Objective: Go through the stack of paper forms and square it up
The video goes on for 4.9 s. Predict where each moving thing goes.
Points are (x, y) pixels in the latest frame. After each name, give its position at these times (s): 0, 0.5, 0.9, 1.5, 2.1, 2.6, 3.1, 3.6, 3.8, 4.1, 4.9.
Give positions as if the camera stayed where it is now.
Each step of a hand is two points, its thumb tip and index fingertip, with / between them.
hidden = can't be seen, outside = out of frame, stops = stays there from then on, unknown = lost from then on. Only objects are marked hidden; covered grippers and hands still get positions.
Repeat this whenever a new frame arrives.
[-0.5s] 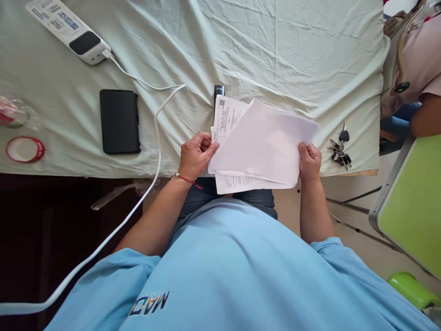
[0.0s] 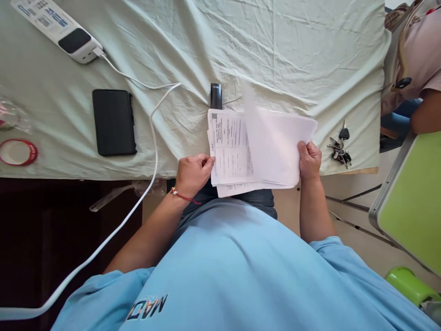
stack of white paper forms: (260, 150) (256, 157) (257, 162) (259, 159) (253, 166) (248, 169) (252, 167) (249, 167) (254, 167) (257, 162) (245, 145)
left hand: (213, 158)/(213, 166) (219, 181)/(220, 188) (220, 181)/(219, 190) (219, 187)/(214, 194) (221, 160)/(214, 148) (224, 161)/(220, 157) (238, 172)/(208, 136) (207, 174)/(189, 153) (208, 168)/(181, 147) (206, 151)/(202, 150) (206, 130)/(194, 143)
right hand: (300, 142)/(297, 148) (297, 143)/(299, 154) (297, 143)/(297, 152) (290, 146)/(291, 148) (289, 152)/(288, 160) (277, 159)/(276, 167) (282, 158)/(284, 170) (279, 153)/(283, 156) (289, 153)/(286, 150) (299, 145)/(296, 143) (280, 139)/(283, 137)

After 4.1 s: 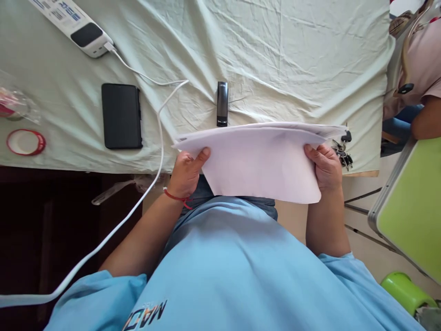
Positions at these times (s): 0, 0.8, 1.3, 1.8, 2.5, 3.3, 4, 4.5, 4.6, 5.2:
stack of white paper forms: (260, 161) (249, 143) (256, 134) (261, 135) (250, 158) (255, 155) (262, 153) (264, 148) stops
left hand: (211, 148)/(206, 147) (211, 127)/(198, 140) (215, 142)/(204, 131) (217, 147)/(197, 153) (212, 137)/(201, 122) (207, 135)/(205, 124) (212, 128)/(211, 116) (214, 125)/(210, 111) (213, 124)/(212, 109) (212, 129)/(224, 111)
right hand: (302, 145)/(299, 143) (284, 138)/(286, 136) (281, 139)/(289, 133) (274, 144)/(280, 138) (282, 158)/(285, 166) (292, 143)/(294, 151) (300, 143)/(299, 149) (303, 139)/(301, 144) (302, 139)/(301, 146) (301, 140)/(301, 149)

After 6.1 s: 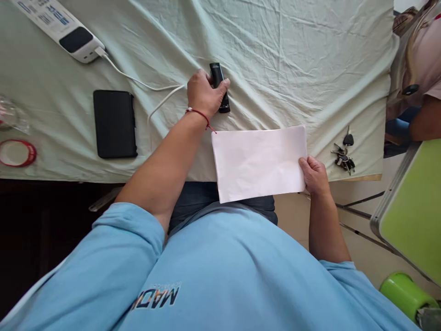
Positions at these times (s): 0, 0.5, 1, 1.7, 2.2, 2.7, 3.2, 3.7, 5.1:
stack of white paper forms: (260, 165) (262, 171) (260, 160) (262, 152) (251, 148) (250, 146) (251, 145) (251, 150) (251, 160)
left hand: (225, 83)/(214, 86) (207, 147)/(190, 124) (219, 181)/(194, 126) (213, 151)/(198, 143) (204, 143)/(204, 148) (211, 145)/(206, 147) (209, 143)/(203, 151) unknown
right hand: (297, 158)/(299, 166) (299, 163)/(300, 170) (302, 150)/(301, 156) (309, 146)/(307, 148) (288, 144)/(293, 150) (292, 138)/(294, 148) (293, 137)/(296, 150) (299, 139)/(297, 151) (293, 140)/(292, 149)

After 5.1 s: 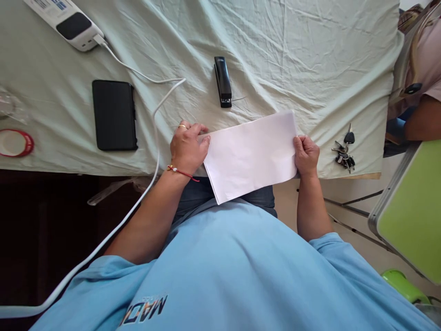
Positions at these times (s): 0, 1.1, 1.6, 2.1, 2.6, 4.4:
stack of white paper forms: (252, 156) (259, 141) (258, 142) (259, 137) (265, 134) (263, 130)
right hand: (295, 136)/(293, 146) (311, 134)/(304, 144) (304, 131)/(301, 142) (304, 123)/(303, 134) (309, 122)/(306, 133) (308, 123)/(304, 133)

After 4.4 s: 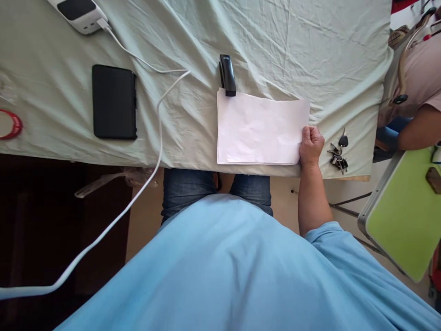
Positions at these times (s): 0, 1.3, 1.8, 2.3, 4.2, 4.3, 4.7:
stack of white paper forms: (262, 130) (262, 130) (261, 130) (255, 147) (259, 140) (259, 139) (254, 141)
right hand: (306, 125)/(301, 135) (306, 124)/(302, 135) (305, 123)/(302, 135) (299, 136)/(296, 146) (291, 140)/(295, 148) (291, 141)/(295, 147) (297, 138)/(295, 146)

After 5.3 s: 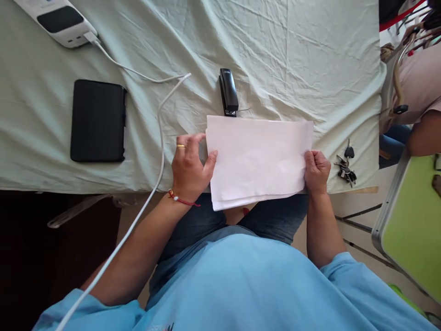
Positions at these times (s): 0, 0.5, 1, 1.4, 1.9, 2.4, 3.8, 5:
stack of white paper forms: (259, 160) (262, 163) (260, 165) (258, 165) (265, 154) (257, 155) (263, 150) (262, 160)
left hand: (210, 152)/(208, 139) (210, 147)/(209, 139) (210, 152)/(210, 160) (208, 151)/(205, 158) (211, 144)/(205, 137) (213, 147)/(204, 156) (211, 148)/(205, 131) (214, 139)/(204, 149)
right hand: (306, 150)/(304, 159) (307, 150)/(304, 158) (306, 151)/(305, 158) (304, 151)/(302, 158) (316, 149)/(311, 157) (299, 147)/(299, 157) (308, 150)/(310, 162) (308, 155)/(309, 164)

